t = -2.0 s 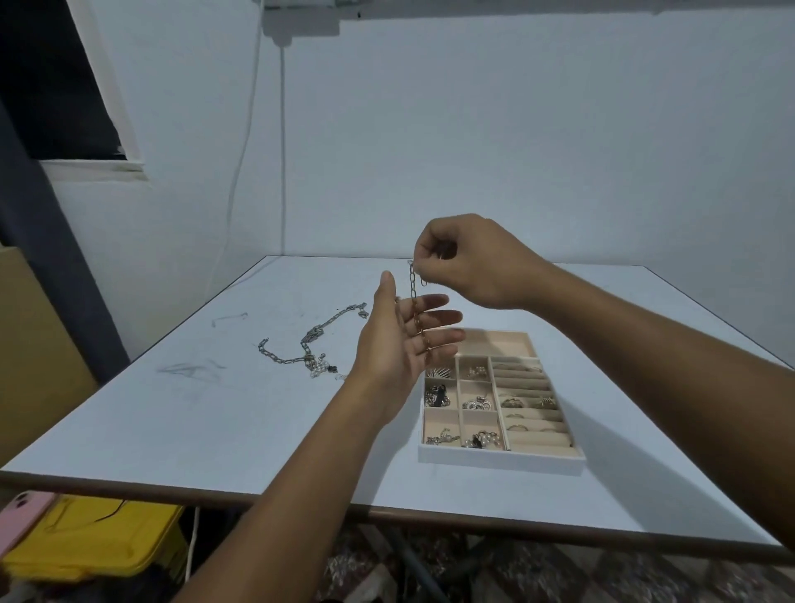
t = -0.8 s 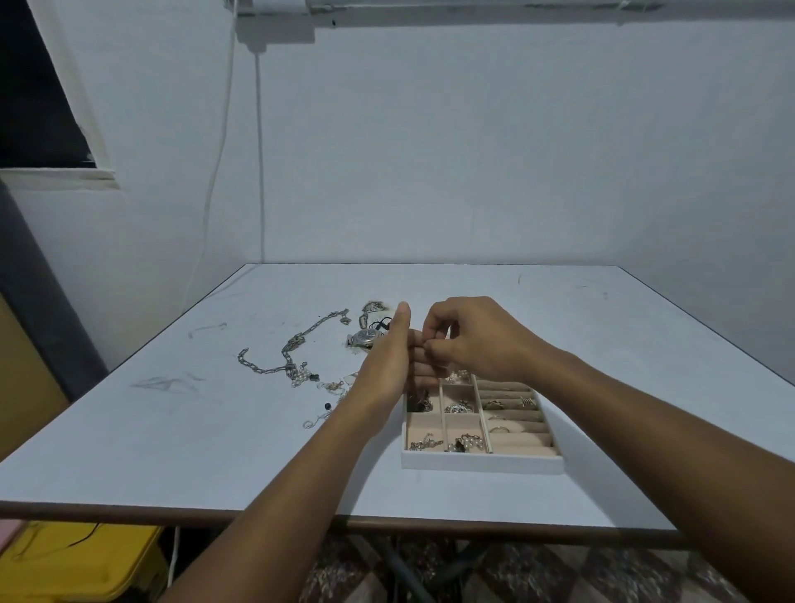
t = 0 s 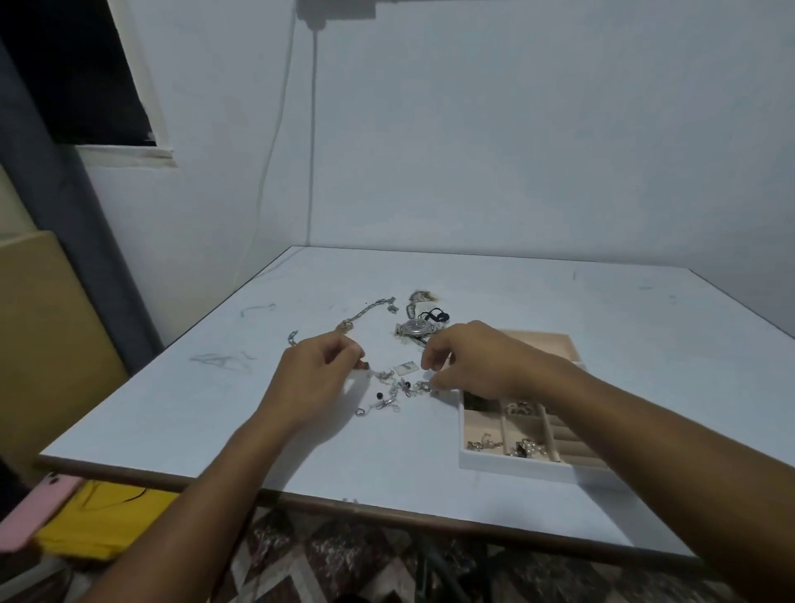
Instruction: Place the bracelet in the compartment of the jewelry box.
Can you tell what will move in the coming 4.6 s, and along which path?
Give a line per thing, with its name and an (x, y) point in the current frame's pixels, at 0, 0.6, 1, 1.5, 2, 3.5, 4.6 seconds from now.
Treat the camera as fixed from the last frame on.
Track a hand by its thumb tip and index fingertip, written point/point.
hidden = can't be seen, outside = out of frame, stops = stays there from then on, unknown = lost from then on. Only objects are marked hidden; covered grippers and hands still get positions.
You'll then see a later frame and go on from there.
pale beaded bracelet: (425, 388) (418, 388) (435, 353) (463, 360) (499, 395) (482, 443) (482, 443)
small silver charm bracelet: (383, 375) (383, 375) (383, 375) (383, 375) (383, 375) (382, 375) (378, 348)
left hand: (353, 349)/(363, 364) (392, 344)/(395, 358) (397, 301)/(426, 327) (449, 302)/(482, 338) (499, 324)/(525, 369) (335, 351)/(343, 363) (360, 307)/(402, 339)
right hand: (427, 378)/(420, 367) (435, 364)/(430, 373) (434, 340)/(430, 338) (471, 344)/(470, 340) (510, 379)/(514, 375) (382, 364)/(383, 361) (376, 325)/(382, 334)

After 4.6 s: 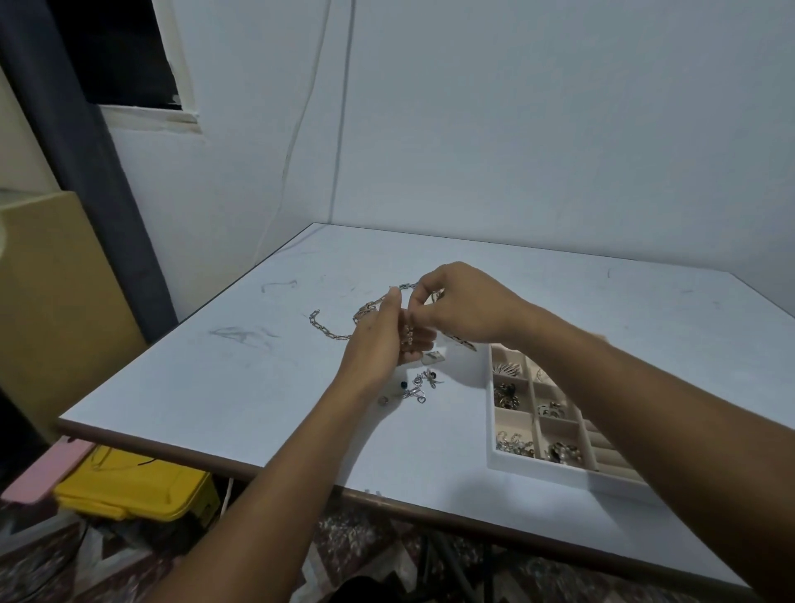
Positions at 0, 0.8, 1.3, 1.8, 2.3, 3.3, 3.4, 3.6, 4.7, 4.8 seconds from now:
small silver charm bracelet: (407, 336) (495, 366) (517, 414) (514, 444) stops
silver bracelet with black clover: (379, 348) (379, 348) (379, 348) (379, 348) (379, 348) (384, 341) (388, 335) (397, 324) (489, 286) (503, 296)
left hand: (391, 291)/(432, 327) (491, 305)/(530, 361) (511, 328)/(542, 388) (486, 344)/(501, 376) (360, 365)/(370, 361) (361, 288)/(374, 307) (362, 277)/(388, 299) (368, 266)/(405, 293) (503, 303)/(517, 311) (526, 322)/(534, 318)
right hand: (408, 312)/(414, 321) (500, 341)/(508, 343) (523, 393)/(531, 394) (530, 405)/(529, 410) (418, 352)/(409, 338) (389, 318)/(389, 319) (392, 307)/(390, 310) (403, 291)/(402, 290) (490, 264)/(492, 261) (509, 273)/(510, 269)

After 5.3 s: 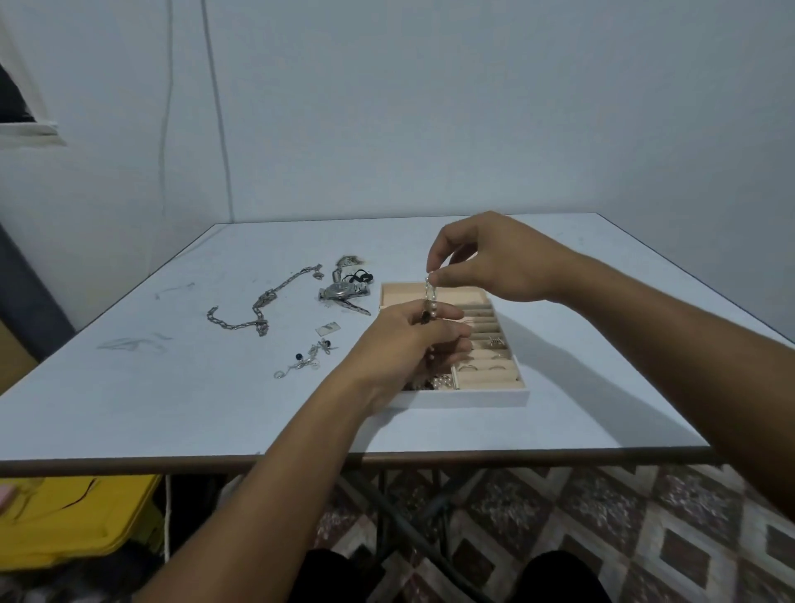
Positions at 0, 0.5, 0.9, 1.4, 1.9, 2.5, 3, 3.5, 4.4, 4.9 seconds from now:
silver bracelet with black clover: (430, 300) (430, 328) (431, 382) (408, 383) (428, 375) (431, 382) stops
silver bracelet with dark bead: (322, 347) (322, 347) (322, 347) (322, 347) (322, 347) (322, 347) (319, 347) (322, 330) (383, 287) (419, 330)
left hand: (463, 329)/(465, 317) (451, 357)/(452, 334) (428, 343)/(434, 325) (339, 332)/(347, 323) (264, 357)/(278, 341) (263, 356)/(274, 342) (277, 318)/(288, 302) (279, 276)/(294, 287) (394, 305)/(411, 285) (454, 355)/(455, 327)
right hand: (427, 277)/(431, 274) (426, 306)/(428, 301) (434, 299)/(435, 296) (403, 377)/(422, 378) (423, 355)/(434, 366) (342, 332)/(336, 324) (320, 344)/(321, 337) (332, 310)/(325, 315) (377, 272)/(381, 275) (418, 313)/(422, 313)

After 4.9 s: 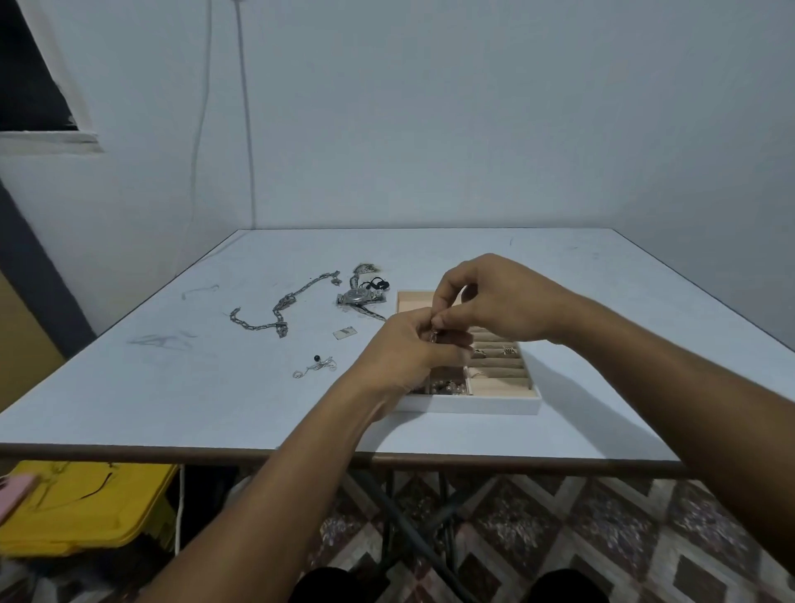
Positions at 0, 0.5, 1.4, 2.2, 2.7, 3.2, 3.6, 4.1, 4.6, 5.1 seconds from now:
black bead bracelet with ring clasp: (314, 366) (314, 366) (313, 363) (316, 337) (372, 327) (427, 335) (445, 349) (442, 360) (447, 385) (447, 385)
left hand: (468, 361)/(470, 334) (468, 368)/(469, 339) (262, 310)/(282, 320) (295, 289)/(327, 308) (356, 275)/(400, 295) (419, 274)/(458, 303) (454, 326)/(484, 337) (429, 357)/(474, 344) (448, 339)/(459, 328) (389, 317)/(400, 313)
right hand: (434, 319)/(438, 319) (452, 322)/(456, 324) (313, 361)/(313, 348) (313, 331)/(311, 331) (368, 303)/(365, 303) (420, 308)/(422, 304) (456, 320)/(454, 316) (445, 340)/(453, 332) (469, 335)/(470, 335) (441, 329)/(437, 321)

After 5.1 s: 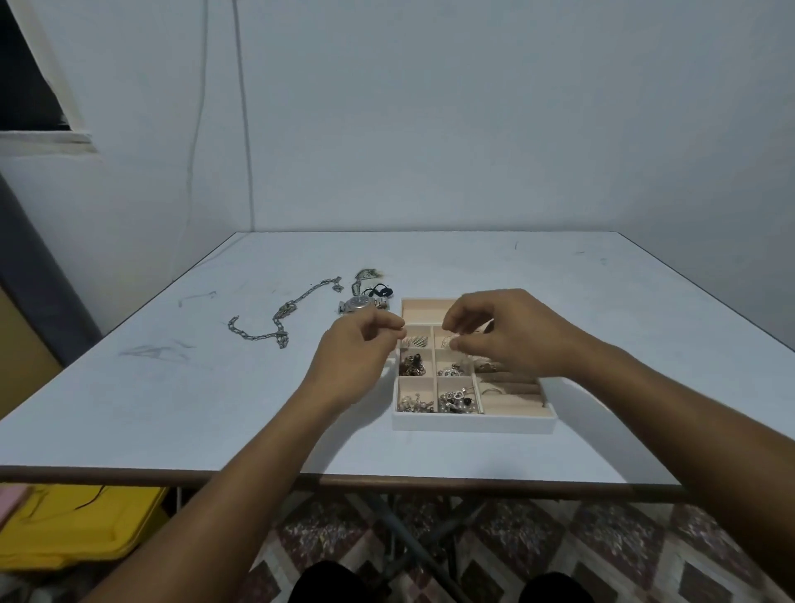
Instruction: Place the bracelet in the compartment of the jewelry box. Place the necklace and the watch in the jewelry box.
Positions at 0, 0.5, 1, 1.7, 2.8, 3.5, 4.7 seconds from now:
black cord bracelet: (380, 291) (380, 291) (378, 289) (480, 309) (488, 320) stops
left hand: (395, 330)/(406, 326) (396, 338)/(413, 327) (399, 337)/(410, 328) (400, 340)/(400, 354) (407, 346)/(415, 337) (379, 329)/(379, 315) (249, 312)/(256, 297)
right hand: (450, 343)/(446, 334) (397, 290)/(380, 278) (389, 296)/(379, 292) (491, 310)/(481, 311) (494, 316)/(481, 326) (465, 300)/(459, 308) (291, 306)/(292, 306)

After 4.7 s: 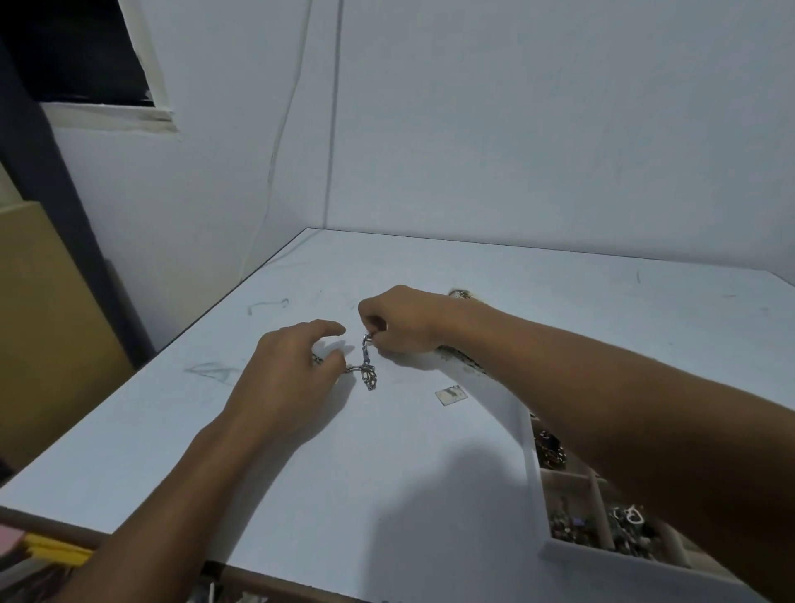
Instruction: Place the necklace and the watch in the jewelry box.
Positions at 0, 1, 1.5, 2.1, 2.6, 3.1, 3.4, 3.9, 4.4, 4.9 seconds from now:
silver chain necklace: (369, 344) (363, 267) (409, 236) (613, 212) (605, 280) (570, 312) (553, 354) (544, 368) (549, 365) (572, 369)
left hand: (336, 342)/(343, 322) (324, 182)/(373, 221) (377, 156)/(433, 217) (594, 169)/(647, 236) (582, 242)/(628, 313) (589, 321)/(590, 316) (582, 333)/(581, 326) (541, 339)/(548, 338) (552, 370)/(532, 367) (568, 373)/(555, 358)
right hand: (379, 334)/(380, 335) (370, 205)/(370, 208) (435, 113)/(430, 115) (641, 82)/(637, 82) (620, 177)/(623, 175) (597, 239)/(591, 239) (591, 258)/(579, 262) (578, 341)/(572, 338) (550, 372)/(546, 365) (578, 378)/(569, 364)

